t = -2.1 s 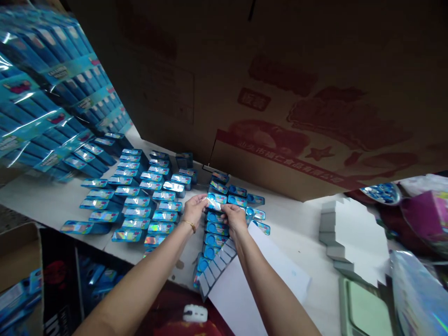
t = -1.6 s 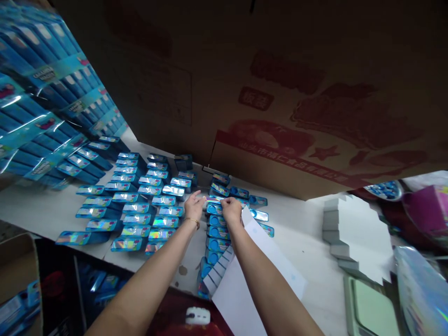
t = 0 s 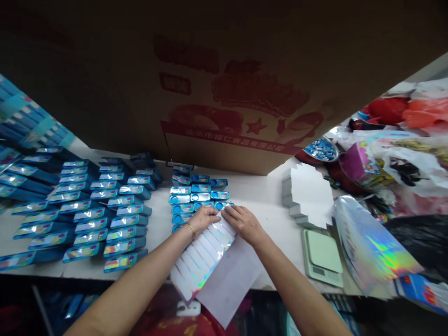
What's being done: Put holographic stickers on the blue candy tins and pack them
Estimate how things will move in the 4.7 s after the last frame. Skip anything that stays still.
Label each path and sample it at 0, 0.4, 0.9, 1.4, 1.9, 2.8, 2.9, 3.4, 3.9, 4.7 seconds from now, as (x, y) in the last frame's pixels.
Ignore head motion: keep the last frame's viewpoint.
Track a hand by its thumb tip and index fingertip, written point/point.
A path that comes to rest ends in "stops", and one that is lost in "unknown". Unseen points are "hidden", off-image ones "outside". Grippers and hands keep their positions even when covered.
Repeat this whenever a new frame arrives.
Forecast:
used white sticker backing sheet: (216, 263) (226, 269) (225, 269) (222, 272) (195, 267) (195, 267) (195, 267) (214, 261) (221, 262) (228, 266)
holographic sticker: hidden (233, 208) (225, 204) (214, 210) (174, 206) (176, 200) stops
left hand: (223, 218)/(223, 218) (221, 216)/(224, 218) (226, 225)/(227, 228) (219, 229)/(221, 223) (161, 212)/(166, 206) (166, 200)/(162, 197) (166, 201)/(162, 198) (216, 216)/(215, 209) (230, 221)/(233, 220) (240, 227)/(249, 226)
right hand: (227, 219)/(218, 213) (242, 210)/(236, 211) (235, 209)/(231, 216) (218, 200)/(218, 204) (175, 203)/(179, 205) (182, 201)/(182, 196) (182, 205)/(176, 199) (229, 209)/(231, 202) (239, 219)/(229, 211) (250, 223)/(243, 214)

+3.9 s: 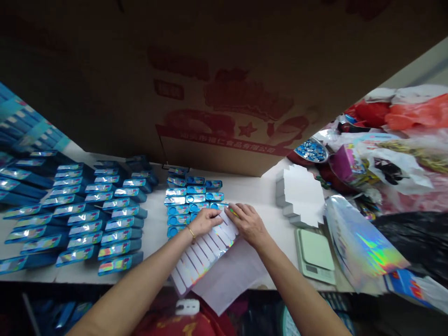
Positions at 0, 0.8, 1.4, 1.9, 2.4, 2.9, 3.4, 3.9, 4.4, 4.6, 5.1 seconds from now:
used white sticker backing sheet: (216, 261) (222, 265) (226, 267) (233, 265) (233, 265) (233, 265) (228, 268) (271, 314) hidden hidden hidden
holographic sticker: hidden hidden hidden (217, 210) (167, 214) (170, 211) (174, 209) hidden hidden hidden hidden
left hand: (224, 220)/(227, 220) (233, 225)/(242, 224) (236, 228)/(242, 227) (198, 210)/(208, 205) (159, 214)/(160, 209) (164, 212)/(164, 208) (158, 223)/(160, 215) (247, 274)/(250, 261) (260, 281)/(265, 258) (253, 278)/(260, 250) (269, 280)/(260, 251)
right hand: (232, 219)/(223, 211) (243, 222)/(236, 213) (253, 234)/(243, 228) (227, 205)/(225, 206) (177, 210)/(178, 211) (181, 211)/(182, 208) (235, 242)/(243, 235) outside outside (378, 292)/(371, 279) (349, 244)/(343, 242)

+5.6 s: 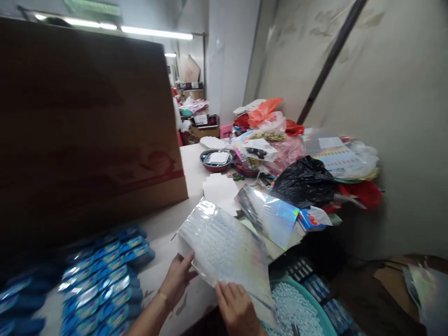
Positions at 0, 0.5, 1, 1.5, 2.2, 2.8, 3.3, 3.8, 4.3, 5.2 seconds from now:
full holographic sticker sheet: (227, 254) (172, 314) outside (140, 302) (179, 293) (175, 290) (168, 289) (168, 289) (168, 289) (166, 293)
holographic sticker: hidden hidden hidden hidden hidden (135, 266) (94, 288) (56, 322) (69, 314) (79, 302)
left hand: (190, 253)/(193, 244) (130, 296)/(149, 279) (6, 310)/(23, 311) (60, 273)/(69, 279) (137, 257)/(138, 263) (134, 256)/(136, 260) (78, 300)/(90, 286) (40, 328)/(44, 321) (57, 323)/(57, 318) (139, 254)/(139, 262)
right hand: (223, 297)/(214, 285) (141, 279)/(136, 267) (42, 306)/(56, 293) (137, 250)/(157, 248) (141, 254)/(137, 250) (136, 267)/(134, 269) (99, 279)/(103, 284) (70, 306)/(75, 310) (75, 312)/(72, 306) (147, 261)/(142, 255)

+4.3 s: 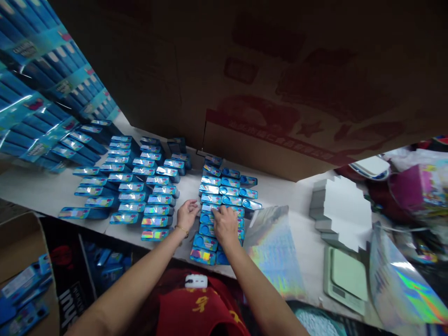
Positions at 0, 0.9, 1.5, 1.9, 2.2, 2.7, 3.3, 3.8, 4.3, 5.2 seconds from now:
full holographic sticker sheet: (274, 252) (272, 255) (275, 256) (275, 256) (275, 256) (275, 256) (275, 256) (273, 257) (277, 265) (271, 258)
holographic sticker: hidden hidden (276, 235) (227, 228) (208, 221) (210, 219) (213, 213) stops
left hand: (199, 207)/(196, 201) (265, 208)/(260, 213) (262, 223)/(263, 212) (221, 226)/(219, 217) (200, 219)/(196, 213) (197, 217)/(195, 211) (272, 210)/(269, 211) (275, 212)/(271, 216) (288, 219)/(279, 221) (264, 238)/(262, 226)
right hand: (216, 213)/(213, 206) (267, 218)/(263, 209) (290, 244)/(286, 247) (237, 234)/(236, 240) (215, 222)/(216, 227) (217, 228)/(211, 219) (284, 219)/(279, 211) (282, 223)/(277, 212) (285, 227)/(285, 213) (287, 250)/(281, 250)

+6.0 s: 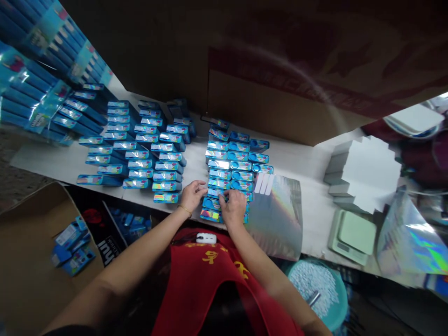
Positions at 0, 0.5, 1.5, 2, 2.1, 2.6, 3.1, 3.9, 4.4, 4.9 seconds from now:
holographic sticker: hidden hidden hidden (307, 207) (293, 203) (230, 207) (211, 205) (214, 204) (210, 203) (206, 204)
left hand: (208, 189)/(206, 184) (236, 182)/(238, 176) (288, 176)/(282, 182) (286, 175)/(286, 170) (282, 189)/(284, 183) (224, 204)/(222, 195) (203, 199)/(200, 194) (202, 195)/(201, 193) (205, 207)/(209, 200) (205, 208)/(208, 199)
right hand: (224, 194)/(224, 195) (273, 193)/(266, 186) (291, 184)/(286, 176) (325, 213)/(318, 214) (311, 209)/(305, 211) (243, 209)/(240, 212) (221, 208)/(219, 210) (232, 211)/(224, 202) (217, 204)/(214, 202) (213, 203)/(212, 205)

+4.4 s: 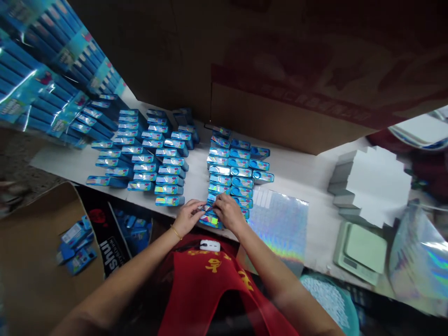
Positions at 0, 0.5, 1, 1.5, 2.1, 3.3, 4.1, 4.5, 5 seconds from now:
full holographic sticker sheet: (279, 230) (279, 230) (279, 230) (279, 230) (279, 230) (279, 230) (279, 230) (299, 235) (298, 238)
short row of blue candy tins: (212, 207) (212, 207) (212, 207) (217, 209) (190, 196) (190, 190) stops
row of blue candy tins: (220, 157) (220, 157) (220, 157) (220, 157) (220, 157) (202, 141) (218, 150) stops
left hand: (204, 212)/(207, 204) (204, 212)/(207, 204) (204, 211)/(207, 204) (220, 223)/(221, 202) (197, 212)/(199, 197) (212, 138)/(218, 132) (275, 189)/(280, 185) (299, 189)/(297, 193) (301, 192)/(298, 195)
right hand: (215, 209)/(212, 207) (212, 208)/(210, 210) (215, 207)/(216, 204) (223, 212)/(220, 201) (195, 199)/(197, 185) (197, 162)/(195, 151) (279, 193)/(281, 191) (306, 196)/(300, 192) (313, 206)/(306, 202)

